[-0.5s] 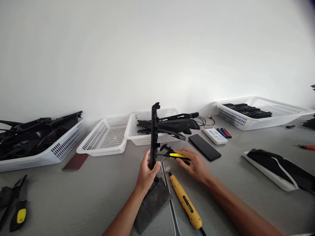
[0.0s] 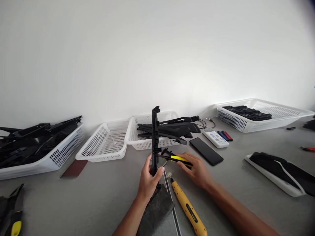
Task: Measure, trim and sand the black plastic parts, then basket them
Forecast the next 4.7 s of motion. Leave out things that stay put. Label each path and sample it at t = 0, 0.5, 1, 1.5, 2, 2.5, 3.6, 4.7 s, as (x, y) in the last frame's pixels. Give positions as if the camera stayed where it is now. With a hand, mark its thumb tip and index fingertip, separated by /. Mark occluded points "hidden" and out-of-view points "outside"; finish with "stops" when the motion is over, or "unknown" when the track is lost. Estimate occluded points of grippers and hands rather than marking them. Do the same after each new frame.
yellow and black utility knife: (178, 159) (178, 158) (178, 165) (180, 168) (178, 169) (178, 166) (179, 164) (177, 168)
right hand: (178, 162)/(174, 158) (179, 160)/(175, 154) (177, 168)/(172, 163) (177, 171)/(173, 169) (177, 172)/(172, 170) (178, 169)/(174, 166) (180, 166)/(176, 165) (177, 171)/(175, 169)

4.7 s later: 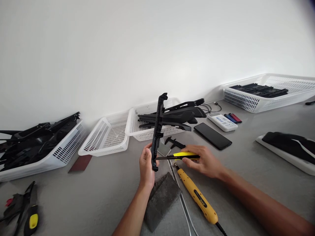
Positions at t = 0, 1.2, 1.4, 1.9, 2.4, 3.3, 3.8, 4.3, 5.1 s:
yellow and black utility knife: (182, 155) (185, 147) (183, 149) (183, 151) (182, 152) (181, 150) (182, 144) (182, 151) (181, 145)
right hand: (182, 158)/(179, 157) (185, 150)/(183, 147) (184, 152)/(182, 149) (184, 153)/(181, 151) (183, 155)/(180, 152) (181, 154)/(179, 155) (182, 149)/(180, 146) (181, 154)/(177, 151) (183, 148)/(180, 147)

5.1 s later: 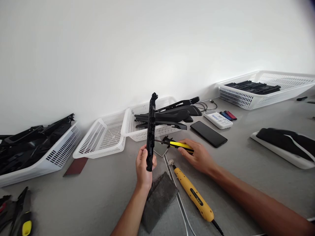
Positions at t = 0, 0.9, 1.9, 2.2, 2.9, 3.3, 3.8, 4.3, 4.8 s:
long black plastic part: (151, 132) (150, 135) (157, 139) (156, 139) (156, 139) (155, 140) stops
yellow and black utility knife: (177, 145) (179, 149) (180, 159) stops
left hand: (147, 147)/(149, 148) (152, 149)/(156, 150) (168, 155)/(167, 157) (167, 155)/(168, 156) (168, 156)/(169, 155) (168, 156)/(169, 154) (166, 155)/(167, 154) (167, 157)/(169, 154) (169, 157)/(170, 155)
right hand: (179, 148)/(176, 146) (180, 152)/(179, 151) (177, 162)/(174, 158) (177, 161)/(175, 158) (176, 161)/(176, 160) (174, 159)/(176, 162) (173, 158)/(179, 165) stops

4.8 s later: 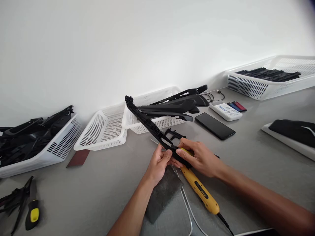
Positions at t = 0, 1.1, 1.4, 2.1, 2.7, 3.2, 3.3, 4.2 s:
yellow and black utility knife: (185, 151) (187, 152) (189, 152) (192, 148) (193, 151) (194, 166) (195, 166) (196, 171)
left hand: (173, 150)/(173, 148) (172, 149)/(172, 147) (171, 148)/(172, 147) (171, 148)/(172, 147) (168, 146)/(171, 142) (170, 149)/(169, 154) (171, 150)/(169, 155) (170, 149)/(169, 158)
right hand: (176, 149)/(183, 156) (177, 150)/(183, 157) (178, 150)/(184, 157) (184, 142)/(190, 149) (181, 148)/(187, 153) (179, 151)/(187, 159) stops

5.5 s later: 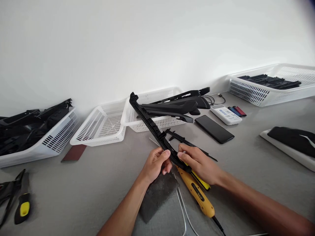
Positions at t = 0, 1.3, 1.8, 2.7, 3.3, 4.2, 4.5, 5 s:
long black plastic part: (157, 133) (156, 130) (156, 131) (165, 135) (165, 135) (162, 135) (157, 130) (154, 127)
yellow and black utility knife: (195, 175) (197, 171) (195, 167) (190, 156) (190, 158) (191, 160) (186, 158) (182, 152)
yellow corded rotary tool: (195, 190) (195, 190) (195, 190) (195, 190) (195, 190) (195, 190) (195, 190) (190, 183)
left hand: (171, 149)/(169, 159) (167, 146)/(166, 154) (166, 146)/(165, 156) (174, 154)/(174, 160) (175, 154)/(175, 160) (173, 152)/(172, 159) (161, 145)/(162, 151) (157, 142)/(156, 144)
right hand: (177, 152)/(186, 160) (179, 149)/(187, 159) (178, 148)/(185, 153) (178, 151)/(176, 154) (177, 150)/(178, 155) (185, 141)/(189, 149) (176, 156)/(180, 157) (182, 176)/(173, 162)

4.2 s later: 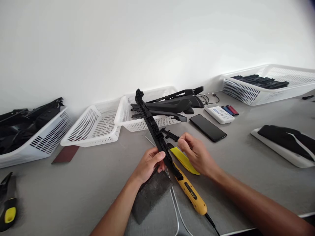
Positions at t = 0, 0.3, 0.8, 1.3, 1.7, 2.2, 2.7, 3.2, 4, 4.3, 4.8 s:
long black plastic part: (156, 134) (150, 130) (148, 127) (148, 128) (148, 127) (149, 128) (149, 128) (149, 128) (151, 129) (154, 132) (151, 134)
yellow and black utility knife: (184, 159) (179, 157) (176, 151) (176, 151) (176, 151) (176, 151) (176, 151) (176, 151) (176, 151) (179, 153) (173, 145)
yellow corded rotary tool: (188, 188) (188, 188) (183, 183) (172, 168) (173, 176) (172, 174) (173, 174) (178, 167) (181, 178) stops
left hand: (166, 152)/(166, 159) (154, 145)/(156, 151) (151, 142)/(150, 144) (150, 142)/(151, 143) (149, 141)/(151, 142) (151, 142)/(153, 141) (152, 143)/(152, 140) (151, 142)/(152, 141) (153, 144)/(161, 142) (158, 148)/(163, 146) (158, 150)/(158, 149)
right hand: (178, 140)/(183, 148) (170, 155)/(174, 157) (176, 176)/(167, 162) (177, 183)/(163, 144) (181, 194)/(160, 153) (178, 193)/(161, 152) (179, 192)/(160, 154) (179, 177)/(166, 146) (177, 172)/(168, 156) (179, 158)/(179, 152) (174, 145)/(185, 152)

